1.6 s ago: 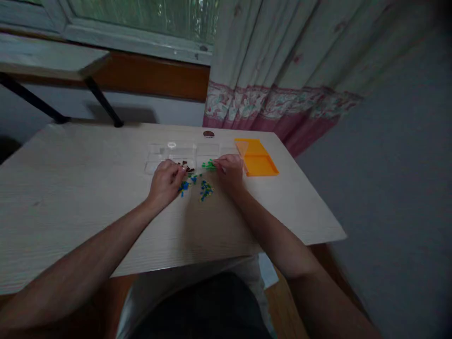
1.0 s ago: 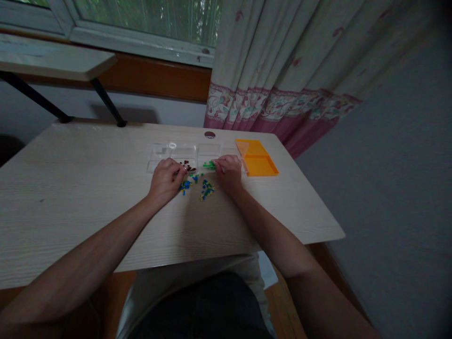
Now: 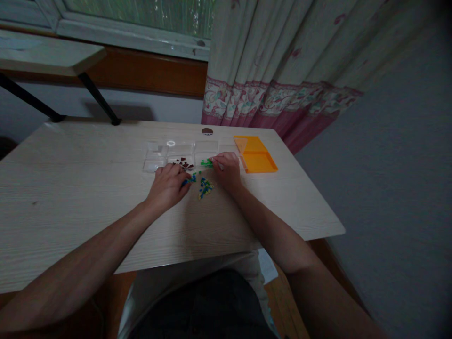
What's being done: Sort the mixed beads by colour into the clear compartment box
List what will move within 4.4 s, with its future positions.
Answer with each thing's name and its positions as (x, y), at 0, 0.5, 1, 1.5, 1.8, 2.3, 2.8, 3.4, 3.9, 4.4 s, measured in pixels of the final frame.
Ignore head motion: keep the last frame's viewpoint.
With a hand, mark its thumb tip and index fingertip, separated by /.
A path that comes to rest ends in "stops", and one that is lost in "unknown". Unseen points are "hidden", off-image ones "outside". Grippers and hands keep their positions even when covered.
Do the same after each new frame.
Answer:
small pink tweezers: (219, 165) (218, 165) (218, 166) (219, 165) (219, 166) (219, 165) (202, 178) (203, 179) (220, 164) (220, 164)
green bead: hidden hidden hidden hidden hidden hidden (192, 173) (193, 173) (212, 159) hidden
left hand: (190, 184)/(190, 179) (187, 184)/(190, 180) (188, 184)/(190, 180) (190, 184)/(188, 180) (191, 185)/(187, 181) (190, 178)/(187, 179) (189, 172)/(189, 175) (188, 171)/(189, 174) (183, 167)/(183, 170) (183, 167)/(183, 169)
right hand: (212, 160)/(210, 162) (211, 160)/(209, 162) (211, 159)/(210, 162) (211, 160)/(209, 161) (211, 160)/(210, 162) (211, 160)/(209, 161) (194, 179)/(191, 174) (198, 177)/(193, 176) (215, 158)/(214, 159) (215, 158)/(213, 158)

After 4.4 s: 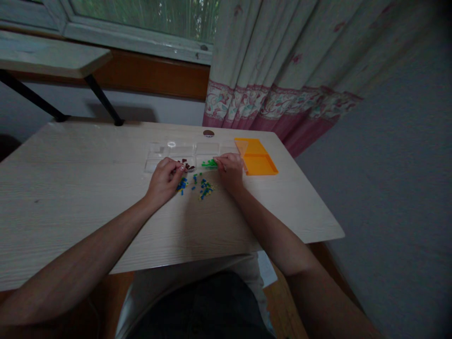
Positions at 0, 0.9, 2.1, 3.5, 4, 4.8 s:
small pink tweezers: (221, 166) (224, 165) (223, 165) (204, 180) (206, 178) (208, 177)
left hand: (184, 168)/(184, 171) (196, 188)/(196, 182) (196, 187)/(196, 182) (193, 171)/(189, 178) (192, 173)/(193, 176) (191, 175)/(194, 174)
right hand: (216, 159)/(214, 160) (216, 158)/(212, 160) (215, 159)/(211, 161) (196, 176)/(192, 173) stops

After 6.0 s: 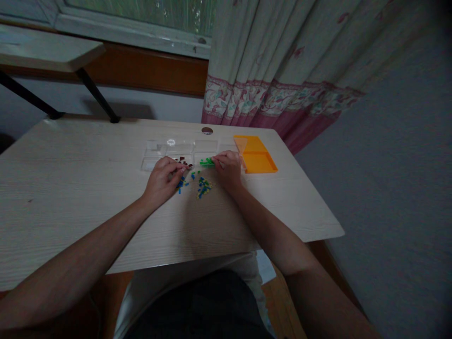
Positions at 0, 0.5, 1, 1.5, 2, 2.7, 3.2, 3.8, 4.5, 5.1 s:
left hand: (184, 170)/(188, 167) (191, 182)/(193, 171) (192, 184)/(192, 176) (192, 184)/(191, 177) (191, 184)/(192, 179) (189, 183)/(191, 177) (192, 184)/(190, 178) (191, 183)/(190, 180) stops

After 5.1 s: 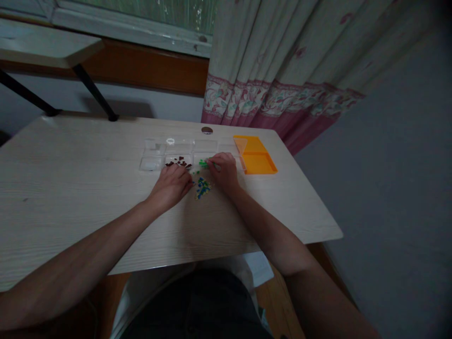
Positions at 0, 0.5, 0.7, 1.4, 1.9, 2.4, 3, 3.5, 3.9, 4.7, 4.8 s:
small pink tweezers: (214, 165) (205, 174) (201, 179) (200, 180) (200, 180) (208, 172) (217, 164) stops
green bead: hidden (191, 171) (189, 172) (188, 173) (189, 173) (198, 165) hidden hidden hidden hidden hidden
left hand: (192, 184)/(189, 183) (187, 172)/(186, 176) (187, 170)/(185, 177) (187, 171)/(187, 178) (188, 170)/(186, 177) (185, 168)/(185, 175) (182, 166)/(184, 170) (188, 181)/(193, 171) (192, 183)/(196, 173) (190, 183)/(192, 181) (190, 183)/(191, 181)
right hand: (206, 161)/(207, 163) (198, 172)/(194, 169) (193, 177)/(187, 173) (192, 177)/(187, 174) (193, 177)/(187, 173) (201, 168)/(197, 166) (211, 160)/(210, 160) stops

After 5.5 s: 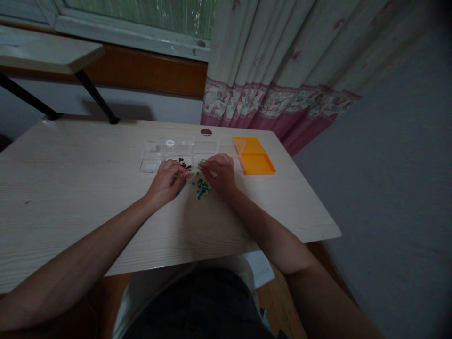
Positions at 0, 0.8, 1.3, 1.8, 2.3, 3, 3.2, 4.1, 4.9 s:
small pink tweezers: (209, 171) (198, 182) (198, 182) (216, 168) (218, 165) (212, 167) stops
green bead: (189, 172) (188, 174) (187, 174) (206, 161) hidden hidden hidden hidden hidden
left hand: (186, 173)/(186, 176) (187, 171)/(185, 179) (187, 170)/(185, 178) (184, 168)/(187, 173) (184, 169)/(186, 171) (189, 183)/(199, 171) (190, 184)/(199, 172) (190, 184)/(196, 181) (190, 181)/(192, 181)
right hand: (201, 168)/(199, 166) (192, 180)/(186, 176) (193, 180)/(187, 177) (208, 164)/(206, 163) (211, 160)/(211, 160) (206, 163)/(205, 163) stops

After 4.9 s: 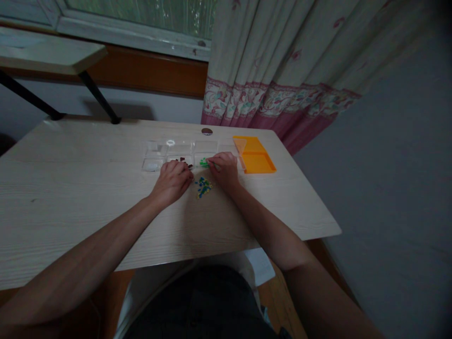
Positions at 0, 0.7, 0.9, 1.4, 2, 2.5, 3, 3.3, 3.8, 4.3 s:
small pink tweezers: (213, 165) (200, 178) (200, 178) (215, 166) stops
small translucent white tweezers: (187, 171) (183, 169) (183, 170) (178, 167) (177, 168) (185, 170) hidden hidden hidden hidden
green bead: hidden (190, 169) (190, 170) (205, 161) hidden hidden hidden hidden hidden hidden
left hand: (191, 180)/(193, 180) (189, 169)/(187, 174) (190, 170)/(187, 175) (183, 165)/(184, 170) (183, 166)/(183, 170) (190, 175)/(194, 172) (197, 188)/(203, 181) (196, 188)/(201, 182) (197, 188)/(197, 185) (196, 185)/(195, 185)
right hand: (207, 162)/(207, 162) (193, 176)/(189, 170) (193, 176)/(190, 172) (206, 163)/(206, 162) (212, 159)/(211, 160) stops

